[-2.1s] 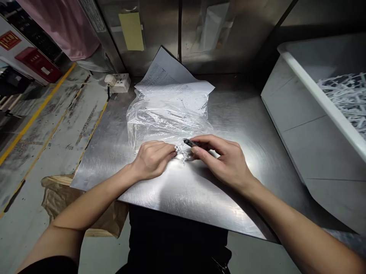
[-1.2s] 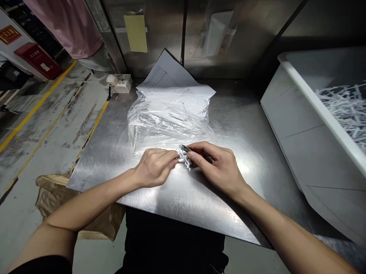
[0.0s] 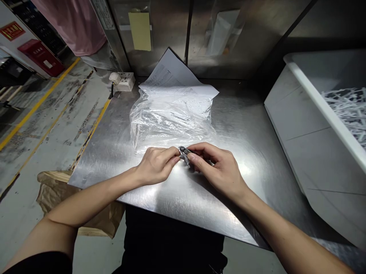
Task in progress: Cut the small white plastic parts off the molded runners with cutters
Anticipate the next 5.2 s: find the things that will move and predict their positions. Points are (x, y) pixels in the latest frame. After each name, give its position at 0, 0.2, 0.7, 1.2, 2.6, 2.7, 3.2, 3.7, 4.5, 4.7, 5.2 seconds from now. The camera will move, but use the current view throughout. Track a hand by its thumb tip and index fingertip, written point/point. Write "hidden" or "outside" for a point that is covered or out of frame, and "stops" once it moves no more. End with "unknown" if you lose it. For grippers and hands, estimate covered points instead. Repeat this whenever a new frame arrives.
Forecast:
small dark metal cutters: (185, 151) (185, 151) (185, 150) (191, 144) (192, 145) (189, 148) (186, 151) (189, 147) (189, 147) (189, 147) (188, 149)
white plastic molded runner: (184, 157) (184, 157) (184, 157) (181, 147) (179, 144) (178, 147) (178, 149) (180, 147) (186, 158) stops
left hand: (179, 157)/(176, 161) (178, 157)/(176, 160) (178, 157)/(179, 158) (172, 149)/(172, 156) (172, 147)/(172, 153) (171, 147)/(172, 153) (171, 147)/(173, 151) (173, 149)/(174, 152) (179, 159)/(177, 162) stops
right hand: (187, 154)/(185, 153) (187, 154)/(185, 153) (186, 152)/(185, 152) (193, 147)/(190, 147) (193, 148)/(191, 148) (192, 150)/(189, 149) (189, 153)/(186, 151) (190, 148)/(189, 151) (191, 150)/(189, 149) stops

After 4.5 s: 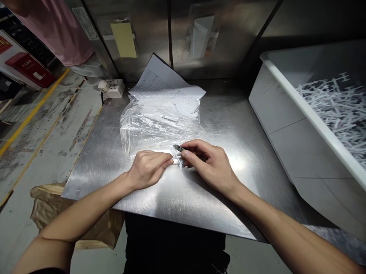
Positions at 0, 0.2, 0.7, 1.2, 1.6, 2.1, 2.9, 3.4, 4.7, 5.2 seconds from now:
white plastic molded runner: (177, 159) (178, 158) (177, 159) (178, 159) (171, 148) (171, 152) (168, 148) (169, 151) hidden hidden
left hand: (171, 160)/(170, 164) (172, 160)/(170, 164) (170, 159)/(169, 163) (172, 160)/(173, 160) (163, 152)/(166, 157) (164, 151)/(167, 158) (163, 148)/(164, 154) (163, 150)/(165, 154) unknown
right hand: (181, 151)/(180, 150) (182, 150)/(180, 152) (180, 152)/(179, 153) (181, 151)/(180, 153) (185, 148)/(182, 147) (184, 152)/(180, 151) (182, 152)/(180, 150) (180, 154)/(178, 154) (175, 147)/(175, 146) (171, 147)/(174, 143)

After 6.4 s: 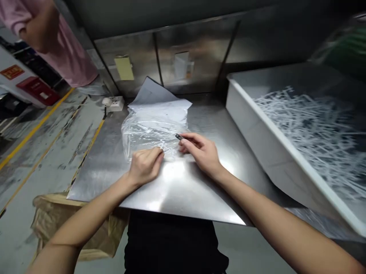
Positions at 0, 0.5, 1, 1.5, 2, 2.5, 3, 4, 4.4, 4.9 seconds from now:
small dark metal cutters: (180, 137) (172, 148) (170, 150) (171, 150) (169, 152) (169, 153) (168, 153) (173, 147) (171, 150) (171, 149)
white plastic molded runner: (165, 147) (168, 156) (170, 159) (171, 157) (170, 159) (170, 159) (170, 160) (165, 150) stops
left hand: (161, 154)/(161, 158) (161, 159)/(162, 164) (162, 161)/(164, 166) (166, 161)/(168, 163) (165, 160)/(166, 163) (164, 159)/(165, 164) (165, 160)/(166, 164) (159, 154)/(160, 158) (156, 152)/(160, 154) (156, 152)/(158, 157)
right hand: (179, 140)/(176, 137) (175, 150)/(171, 147) (174, 152)/(170, 149) (174, 150)/(171, 152) (172, 153)/(169, 152) (172, 154)/(169, 153) (172, 154)/(169, 153) (175, 147)/(172, 148) stops

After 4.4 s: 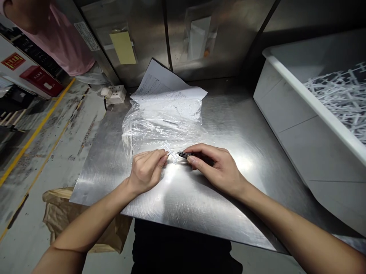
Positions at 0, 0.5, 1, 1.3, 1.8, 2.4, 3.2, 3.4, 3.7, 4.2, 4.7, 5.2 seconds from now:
white plastic molded runner: (173, 154) (174, 154) (174, 155) (174, 156) (173, 156) (173, 157) (181, 164) (180, 164) (181, 166) stops
left hand: (165, 156)/(169, 159) (165, 156)/(167, 162) (166, 158)/(168, 164) (167, 158)/(168, 164) (166, 156)/(168, 160) (167, 157)/(168, 160) (174, 167)/(174, 173) (174, 167)/(174, 173) (175, 168)/(174, 175) (176, 168)/(176, 173) stops

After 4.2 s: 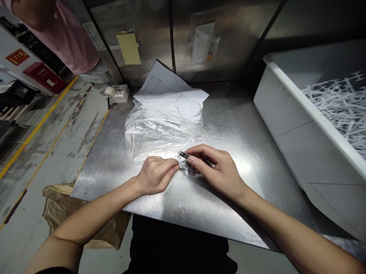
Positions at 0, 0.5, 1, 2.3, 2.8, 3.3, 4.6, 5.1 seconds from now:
white plastic molded runner: (184, 164) (182, 166) (183, 166) (174, 155) (175, 154) (174, 157) (130, 164) hidden
left hand: (177, 167)/(176, 172) (176, 166)/(175, 171) (178, 166)/(177, 169) (167, 157)/(168, 164) (168, 155)/(169, 161) (169, 156)/(169, 161) (127, 168)/(129, 168) (46, 224)/(43, 220)
right hand: (187, 157)/(184, 156) (185, 162)/(182, 160) (185, 159)/(182, 160) (187, 158)/(183, 156) (187, 155)/(185, 156) (186, 161)/(182, 160) (193, 156)/(191, 153) unknown

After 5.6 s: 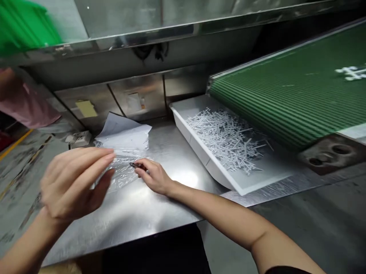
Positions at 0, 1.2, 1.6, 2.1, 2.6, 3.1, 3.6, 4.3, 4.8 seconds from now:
small dark metal cutters: (136, 165) (134, 175) (131, 175) (128, 181) (129, 179) (130, 180) (130, 181) stops
white plastic molded runner: hidden hidden hidden (217, 135) (233, 122) (203, 135) (214, 130) (210, 139) (213, 140)
left hand: (108, 174)/(111, 163) (204, 148)/(204, 144) (203, 145)/(204, 143) (213, 136)/(209, 135) (223, 121)/(220, 124) (190, 137)/(188, 140) (195, 133)/(198, 133) (208, 141)/(208, 134) (198, 150)/(203, 145)
right hand: (135, 168)/(132, 164) (129, 176)/(130, 179) (129, 179)/(127, 175) (129, 184)/(130, 181) (131, 183)/(131, 181) (131, 183)/(129, 180) (131, 186)/(130, 183) (133, 185)/(132, 183) (132, 186)/(129, 181)

